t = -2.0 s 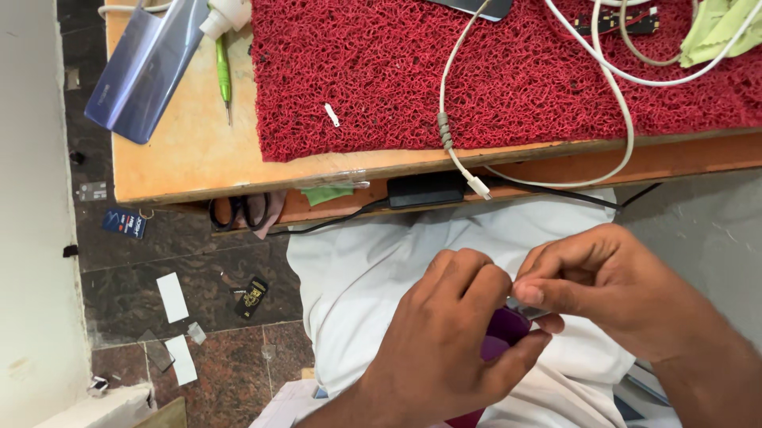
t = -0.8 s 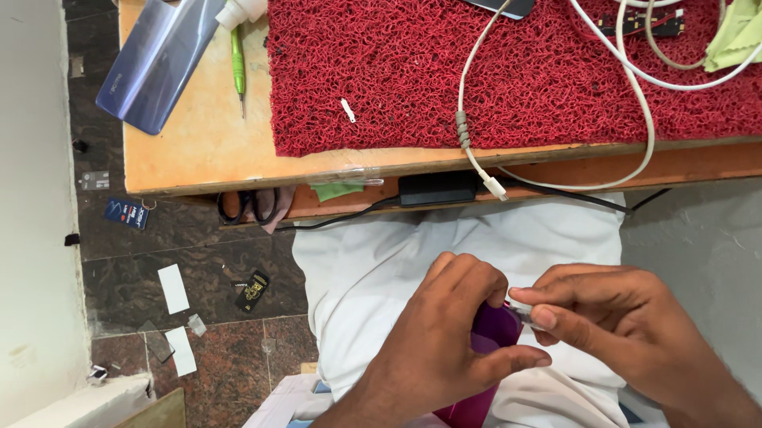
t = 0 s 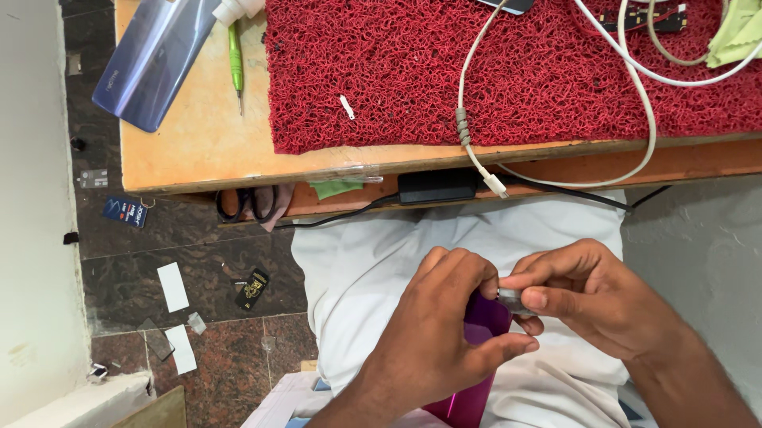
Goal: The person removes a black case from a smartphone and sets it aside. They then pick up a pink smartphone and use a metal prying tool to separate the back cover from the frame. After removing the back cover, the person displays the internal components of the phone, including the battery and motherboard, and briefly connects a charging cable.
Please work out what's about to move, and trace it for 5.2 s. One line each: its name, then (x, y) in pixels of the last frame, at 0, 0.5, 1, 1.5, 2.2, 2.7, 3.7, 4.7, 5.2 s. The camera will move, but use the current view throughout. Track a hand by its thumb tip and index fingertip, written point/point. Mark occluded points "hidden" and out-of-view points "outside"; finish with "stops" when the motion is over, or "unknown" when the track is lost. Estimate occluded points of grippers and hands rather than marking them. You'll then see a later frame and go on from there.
pink smartphone body: (476, 354) (469, 358) (469, 356) (463, 348) (435, 287) (432, 308) (427, 337) (437, 359) (446, 356)
magenta phone back cover with black inside: (473, 354) (465, 358) (466, 356) (459, 349) (427, 289) (424, 310) (421, 343) (429, 364) (440, 361)
small metal prying blade: (512, 300) (509, 299) (508, 299) (576, 181) (539, 106) (510, 48) stops
black and gold screen protector pack: (507, 5) (507, 5) (507, 5) (507, 5) (507, 5) outside (368, 93) stops
flexible card with game artwork: hidden hidden hidden hidden hidden hidden outside (506, 363) (493, 374)
left hand: (526, 350)/(487, 294) (527, 360)/(484, 294) (521, 354)/(483, 294) (502, 324)/(470, 290) (466, 300)/(432, 284) (462, 305)/(426, 288) (460, 314)/(424, 299) (455, 295)/(447, 305) (442, 296)/(432, 306)
right hand: (533, 298)/(507, 287) (534, 298)/(506, 288) (535, 299)/(506, 288) (590, 189)/(582, 165) (429, 2)/outside outside outside (494, 383)/(505, 349) (479, 393)/(498, 369)

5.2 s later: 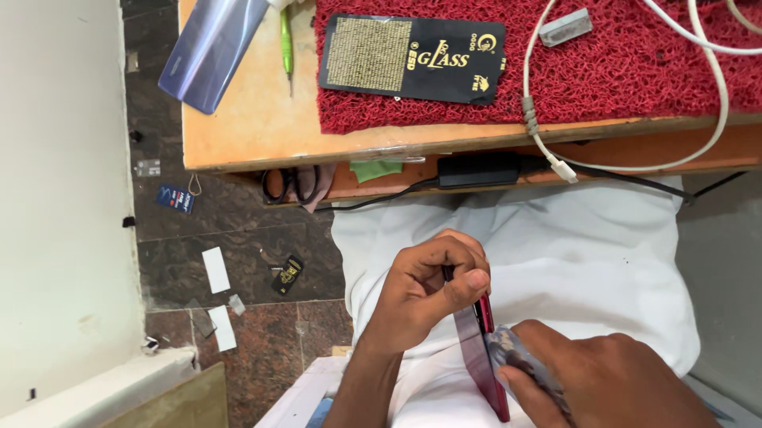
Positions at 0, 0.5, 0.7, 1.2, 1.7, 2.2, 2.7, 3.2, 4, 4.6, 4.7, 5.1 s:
pink smartphone body: (481, 338) (487, 334) (481, 340) (470, 348) (431, 323) (414, 330) (357, 284) outside outside outside outside outside
magenta phone back cover with black inside: (475, 342) (480, 338) (474, 342) (463, 352) (428, 326) (412, 334) (355, 286) outside outside outside outside outside
flexible card with game artwork: (526, 363) (530, 363) (535, 362) (545, 388) (525, 366) (521, 363) (459, 285) outside outside outside outside (558, 13)
left hand: (479, 278)/(467, 288) (487, 272)/(470, 280) (486, 269)/(471, 282) (474, 272)/(462, 286) (421, 261)/(399, 260) (401, 282)/(386, 275) (257, 263)/(302, 226) outside outside outside outside outside
right hand: (512, 380)/(531, 358) (513, 382)/(537, 361) (521, 383)/(541, 361) (531, 412)/(544, 402) (494, 366)/(506, 364) (469, 369)/(472, 351) (459, 286)/(447, 283) outside outside outside outside (454, 5)/outside

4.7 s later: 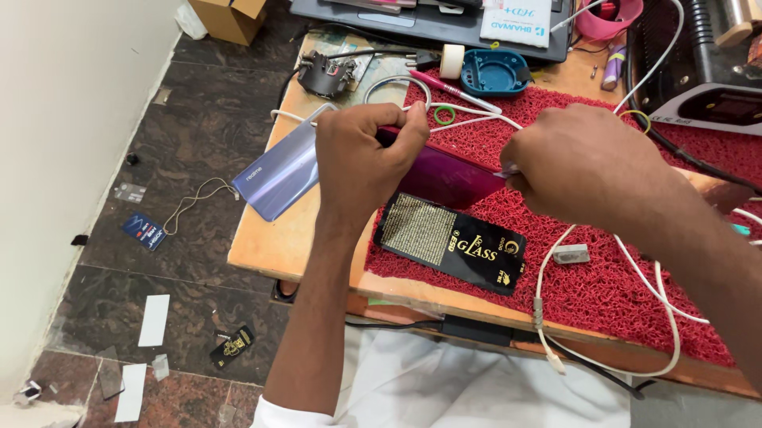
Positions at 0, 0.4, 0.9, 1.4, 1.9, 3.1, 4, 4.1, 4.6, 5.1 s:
pink smartphone body: (442, 169) (442, 170) (452, 190) (478, 197) (479, 203) (494, 196) (510, 142) (513, 144) (515, 152) (512, 157)
magenta phone back cover with black inside: (442, 176) (442, 180) (454, 197) (482, 207) (483, 213) (500, 206) (508, 153) (510, 154) (512, 161) (512, 168)
flexible card with game artwork: (510, 172) (582, 253) (566, 160) (577, 172) (561, 171) (692, 203) (614, 92) (613, 95) (615, 128) (609, 130)
left hand: (420, 104)/(416, 132) (394, 114)/(392, 140) (425, 161)/(413, 169) (459, 191)/(443, 195) (460, 199)/(447, 206) (475, 207)/(462, 191) (541, 87)/(552, 84) (542, 88)/(552, 85) (550, 100)/(555, 98) (534, 117)/(539, 88)
right hand: (530, 183)/(526, 180) (506, 210)/(505, 199) (548, 177)/(540, 159) (573, 185)/(560, 167) (569, 192)/(566, 184) (552, 216)/(557, 205) (583, 131)/(600, 97) (583, 134)/(595, 95) (574, 146)/(593, 116) (573, 154)/(568, 132)

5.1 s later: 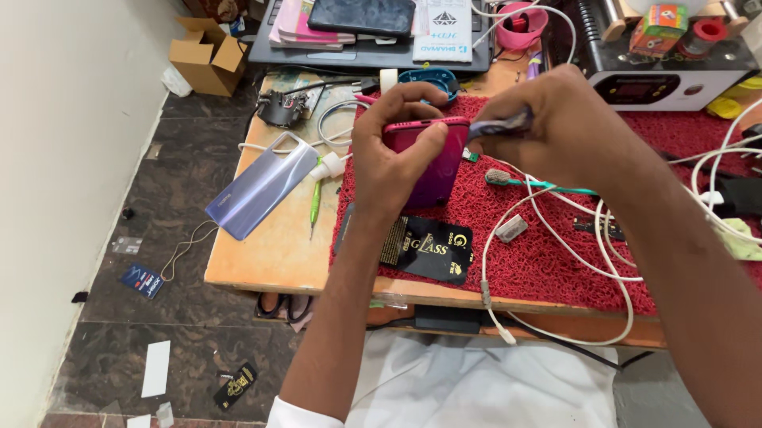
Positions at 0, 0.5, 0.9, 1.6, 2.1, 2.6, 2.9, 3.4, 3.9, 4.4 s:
pink smartphone body: (429, 159) (455, 156) (460, 117) hidden hidden (453, 133) (449, 153) (446, 148) (442, 145) (436, 178)
magenta phone back cover with black inside: (431, 169) (451, 168) hidden hidden hidden hidden (446, 164) (442, 169) (440, 184) (433, 211)
flexible card with game artwork: (506, 126) (513, 171) (530, 181) (545, 193) (519, 240) (534, 212) (536, 204) (535, 213) (490, 170) (490, 177)
left hand: (438, 124)/(438, 100) (434, 110)/(435, 67) (451, 146)/(444, 97) (440, 120)/(442, 103) (437, 123)/(439, 105) (425, 137)/(435, 105) (417, 152)/(429, 122) (419, 146)/(428, 131) (412, 210)/(428, 160) (416, 232)/(421, 202)
right hand: (483, 150)/(474, 133) (472, 153)/(478, 132) (472, 136)/(476, 114) (476, 142)/(474, 111) (475, 194)/(459, 174) (476, 176)/(477, 158) (468, 151)/(471, 131) (462, 168)/(462, 152) (462, 187)/(457, 171) (469, 203)/(465, 193)

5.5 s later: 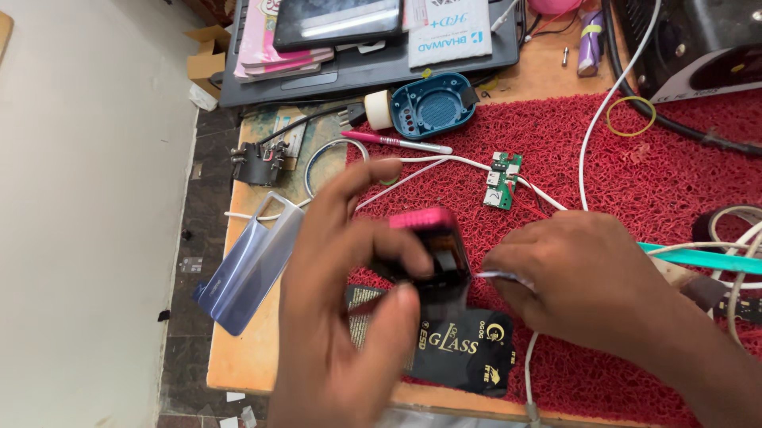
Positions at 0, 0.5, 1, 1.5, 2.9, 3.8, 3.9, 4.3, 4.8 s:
pink smartphone body: (426, 247) (413, 247) (390, 239) (305, 190) outside outside outside hidden outside
magenta phone back cover with black inside: (429, 300) (423, 291) (410, 288) (362, 238) (589, 350) outside outside outside outside
flexible card with game artwork: (512, 279) (510, 274) (660, 275) (519, 340) stops
left hand: (408, 301)/(409, 276) (382, 285)/(394, 250) (364, 284)/(383, 217) (293, 222)/(302, 178) unknown
right hand: (503, 288)/(491, 275) (497, 277)/(483, 259) (498, 274)/(501, 262) (399, 307)/(409, 180) outside/(452, 311) outside/(446, 294) outside/(451, 294) outside/(465, 290) outside/(478, 310)

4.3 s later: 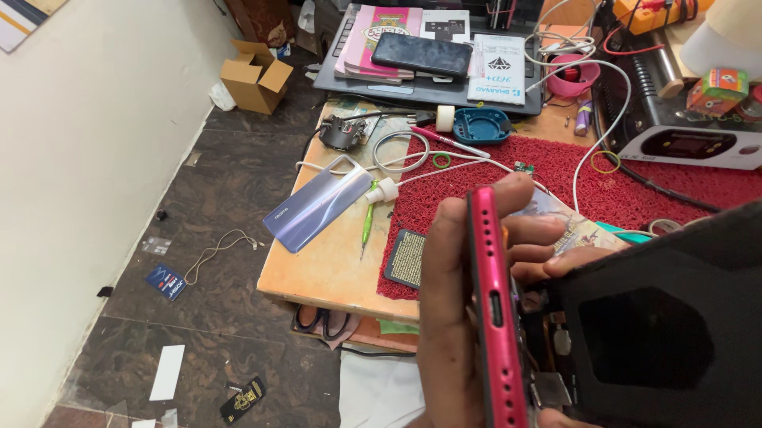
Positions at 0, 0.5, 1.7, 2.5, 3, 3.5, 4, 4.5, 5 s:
pink smartphone body: (498, 311) (451, 312) (436, 270) (425, 276) (415, 276) (407, 275) (407, 281) (410, 280) (421, 284)
magenta phone back cover with black inside: (661, 327) (660, 333) (659, 317) (635, 343) (627, 350) (614, 367) (605, 370) (611, 379) (622, 378)
left hand: (519, 334)/(444, 201) (431, 254)/(483, 186) (341, 298)/(397, 160) (314, 284)/(375, 168) (308, 275)/(355, 180) (302, 273)/(349, 182) (299, 280)/(342, 189) (304, 273)/(352, 194) (324, 258)/(384, 192)
right hand: (499, 325)/(519, 222) (502, 339)/(527, 233) (529, 388)/(574, 264) (521, 382)/(547, 264) (512, 372)/(585, 274) (515, 395)/(556, 292) (507, 412)/(521, 320) (519, 402)/(585, 301) (546, 417)/(580, 309)

